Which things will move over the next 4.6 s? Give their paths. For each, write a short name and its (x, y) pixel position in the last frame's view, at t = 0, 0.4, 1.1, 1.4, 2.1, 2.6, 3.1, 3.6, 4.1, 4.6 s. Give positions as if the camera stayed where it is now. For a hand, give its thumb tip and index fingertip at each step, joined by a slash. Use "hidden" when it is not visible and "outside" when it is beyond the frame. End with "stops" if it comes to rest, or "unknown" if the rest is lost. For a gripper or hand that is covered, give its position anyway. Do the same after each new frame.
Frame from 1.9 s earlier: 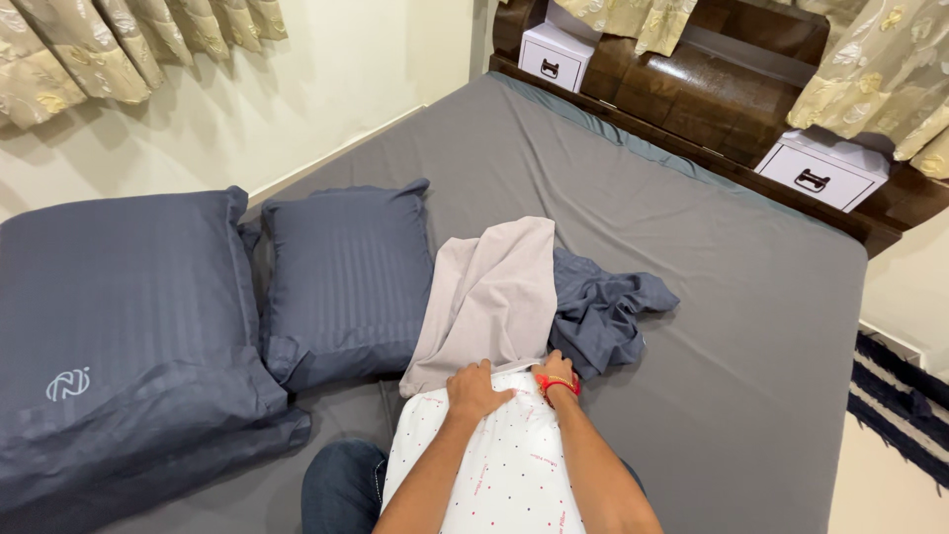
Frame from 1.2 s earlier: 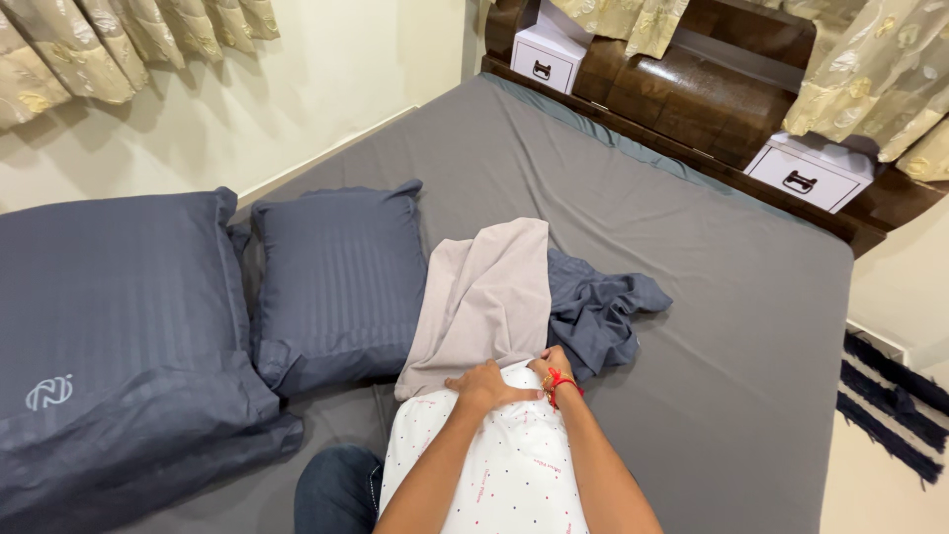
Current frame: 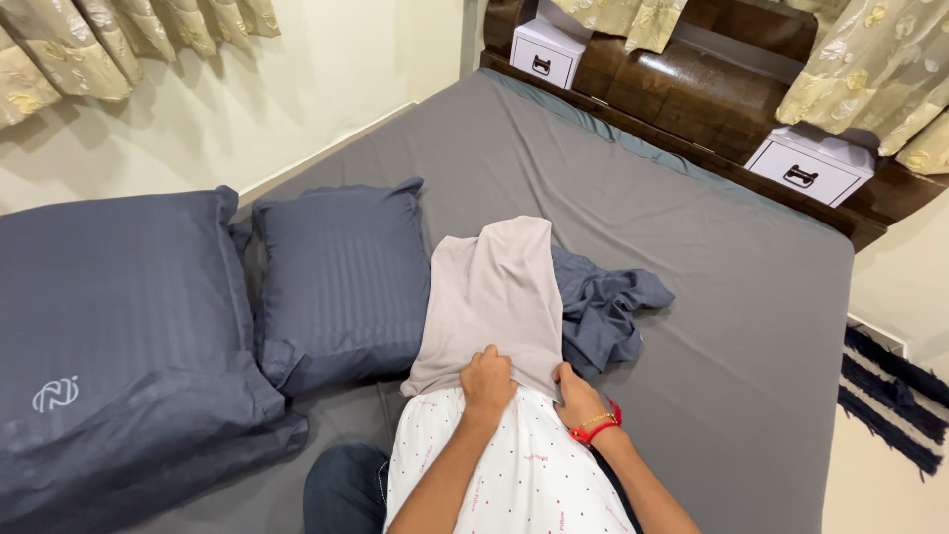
left hand: (508, 378)/(505, 370) (427, 384)/(422, 365) (426, 377)/(423, 363) (420, 379)/(418, 367) (418, 392)/(409, 370) (430, 403)/(415, 381) (426, 383)/(419, 375) (413, 392)/(421, 375) (420, 388)/(429, 378) (455, 397)/(437, 383)
right hand: (557, 403)/(558, 378) (557, 403)/(560, 384) (404, 474)/(424, 457) (430, 445)/(451, 440) (454, 407)/(464, 410) (453, 407)/(468, 400) (532, 397)/(571, 384) (551, 391)/(579, 353) (510, 391)/(511, 371) (505, 407)/(506, 394)

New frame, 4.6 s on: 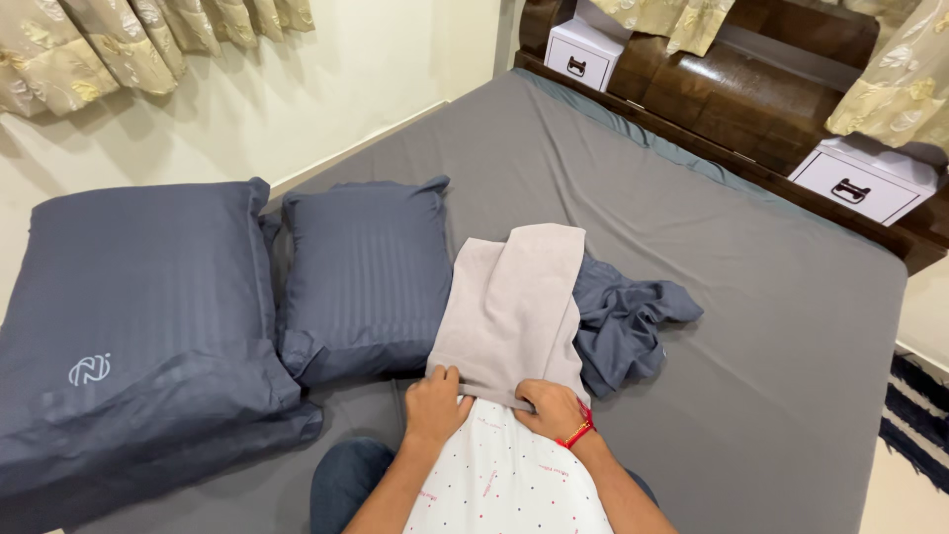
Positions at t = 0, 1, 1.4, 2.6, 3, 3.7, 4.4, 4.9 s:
white polka-dot pillow: (504, 472) (509, 463) (516, 470) (495, 471) (491, 453) (490, 446) (492, 469) (496, 476)
small blue-gray striped pillow: (365, 277) (365, 277) (365, 277) (365, 277) (359, 271) (344, 255) (347, 263) (347, 263)
left hand: (470, 397)/(453, 382) (442, 389)/(435, 379) (443, 398)/(439, 384) (433, 349)/(398, 339) (387, 324)/(358, 348) (350, 327)/(306, 339) (597, 401)/(552, 358) (517, 347)/(519, 346)
right hand: (520, 411)/(522, 398) (569, 399)/(571, 386) (565, 396)/(570, 384) (542, 395)/(563, 375) (534, 391)/(565, 380) (532, 388)/(562, 374) (591, 361)/(560, 347) (575, 377)/(562, 350)

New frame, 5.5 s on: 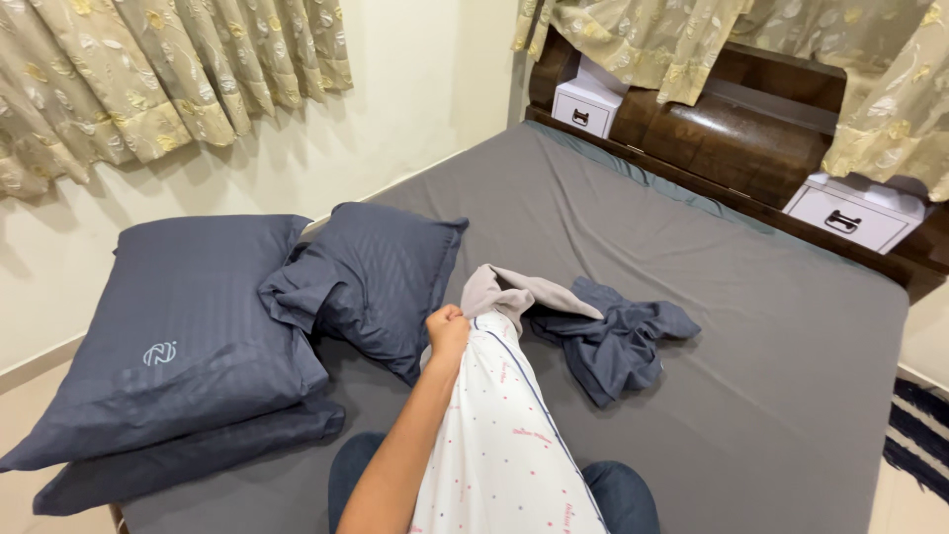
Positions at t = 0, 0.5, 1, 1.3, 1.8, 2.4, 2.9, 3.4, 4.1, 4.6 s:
white polka-dot pillow: (497, 445) (524, 433) (506, 466) (520, 472) (517, 469) (527, 474) (528, 481) (520, 487) (528, 466) (515, 430)
beige pillowcase: (507, 297) (470, 301) (500, 328) (502, 332) (501, 333) (501, 339) (502, 343) (500, 344) (511, 340) (506, 337)
left hand: (460, 319)/(461, 319) (452, 382)/(452, 377) (475, 380)/(476, 366) (483, 383)/(481, 366) (496, 391)/(487, 390) (457, 395)/(457, 383) (455, 410)/(438, 397) (450, 413)/(447, 396) (446, 431)/(442, 405) (475, 357)/(464, 339)
right hand: (548, 371)/(519, 373) (568, 349)/(585, 347) (531, 383)/(518, 366) (538, 410)/(528, 392) (511, 390)/(514, 377) (575, 402)/(584, 396) (582, 405)/(575, 399) (579, 410)/(579, 394) (585, 400)/(572, 377) (541, 329)/(546, 340)

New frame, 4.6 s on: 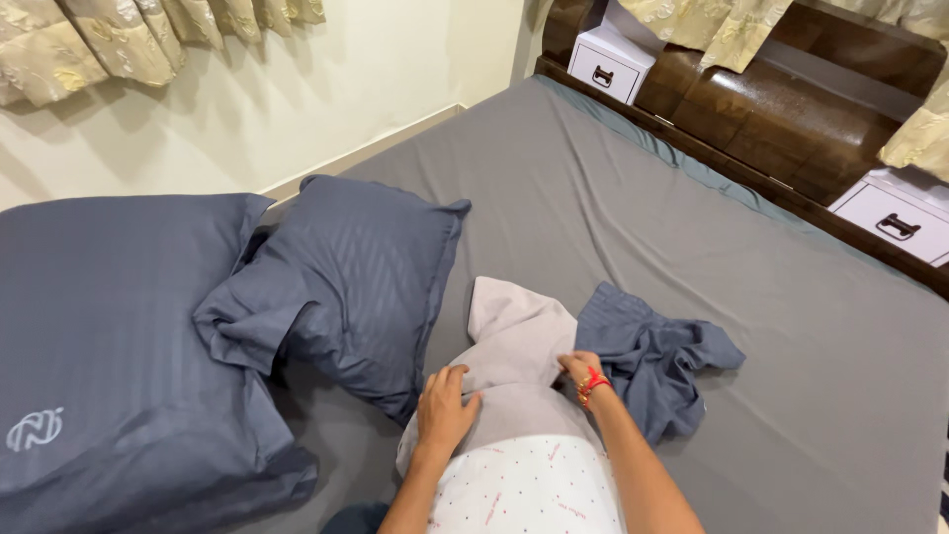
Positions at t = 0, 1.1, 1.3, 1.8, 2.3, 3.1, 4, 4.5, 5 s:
white polka-dot pillow: (522, 482) (516, 478) (520, 505) outside outside outside outside outside outside
beige pillowcase: (513, 363) (469, 335) (468, 347) (479, 359) (483, 366) (495, 366) (492, 386) (496, 404) (499, 378)
left hand: (478, 396)/(465, 372) (418, 324)/(387, 294) (490, 444)/(484, 416) (473, 449)/(476, 441) (437, 467)/(423, 446) (458, 481)/(445, 443) (515, 452)/(521, 437) (530, 487)/(534, 485) (434, 471)/(431, 447)
right hand: (553, 351)/(557, 362) (551, 350)/(561, 323) (537, 451)/(529, 424) (580, 435)/(578, 417) (607, 460)/(596, 436) (607, 453)/(605, 443) (610, 489)/(605, 453) outside/(571, 507) outside

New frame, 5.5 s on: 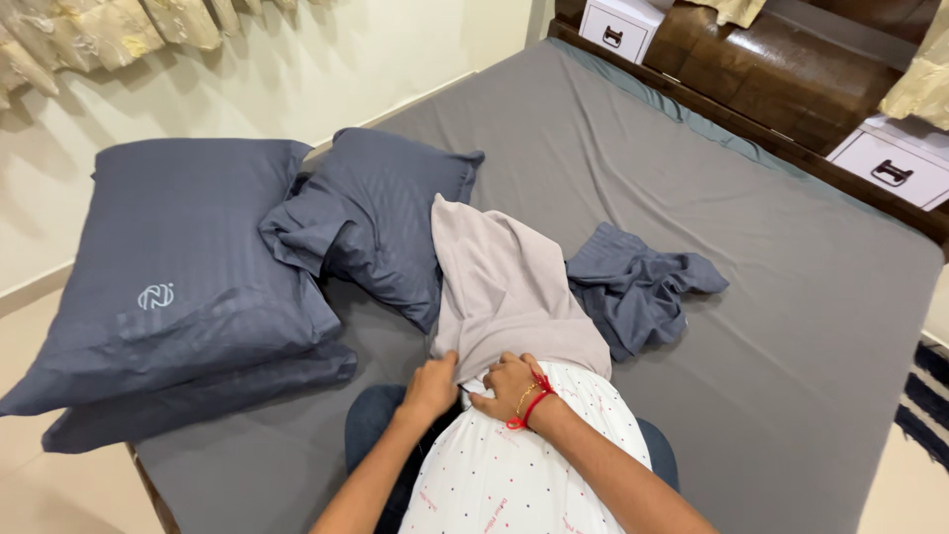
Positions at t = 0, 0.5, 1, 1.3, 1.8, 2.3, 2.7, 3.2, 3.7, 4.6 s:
white polka-dot pillow: (522, 452) (516, 457) (531, 444) (526, 443) (531, 440) (536, 447) (537, 445) (538, 438) stops
left hand: (450, 384)/(453, 361) (474, 377)/(483, 371) (462, 368)/(439, 346) (456, 369)/(444, 348) (458, 363)/(464, 331) (548, 357)/(555, 351) (552, 359)/(557, 356) (527, 361)/(532, 354) (527, 357)/(537, 350) (552, 325)/(544, 313)
right hand: (472, 401)/(490, 391) (517, 373)/(515, 354) (601, 371)/(607, 355) (597, 373)/(594, 354) (592, 366)/(593, 342) (578, 362)/(585, 341) (584, 359)/(589, 345) (588, 363)/(594, 360) (589, 357)/(600, 343) (606, 365)/(623, 350)

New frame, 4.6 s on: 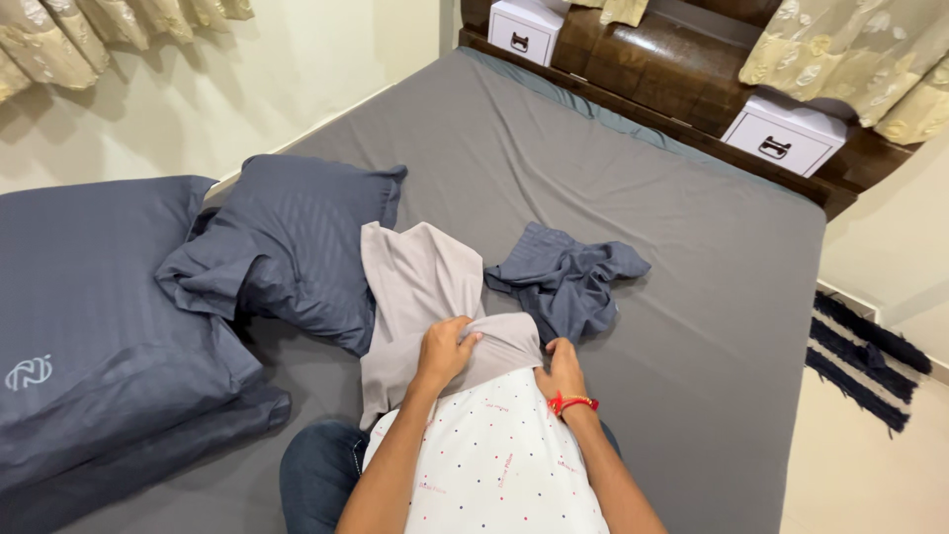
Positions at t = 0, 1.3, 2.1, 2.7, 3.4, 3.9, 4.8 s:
white polka-dot pillow: (486, 452) (483, 451) (475, 459) (463, 468) (458, 464) (452, 473) (468, 463)
left hand: (479, 337)/(470, 326) (489, 352)/(493, 341) (503, 360)/(499, 357) (493, 390)/(497, 386) (379, 400)/(358, 382) (370, 408)/(362, 383) (394, 398)/(390, 381)
right hand: (539, 366)/(553, 347) (519, 386)/(500, 363) (507, 377)/(511, 360) (505, 377)/(500, 361) (518, 381)/(519, 369) (400, 467)/(407, 435) (519, 370)/(520, 350)

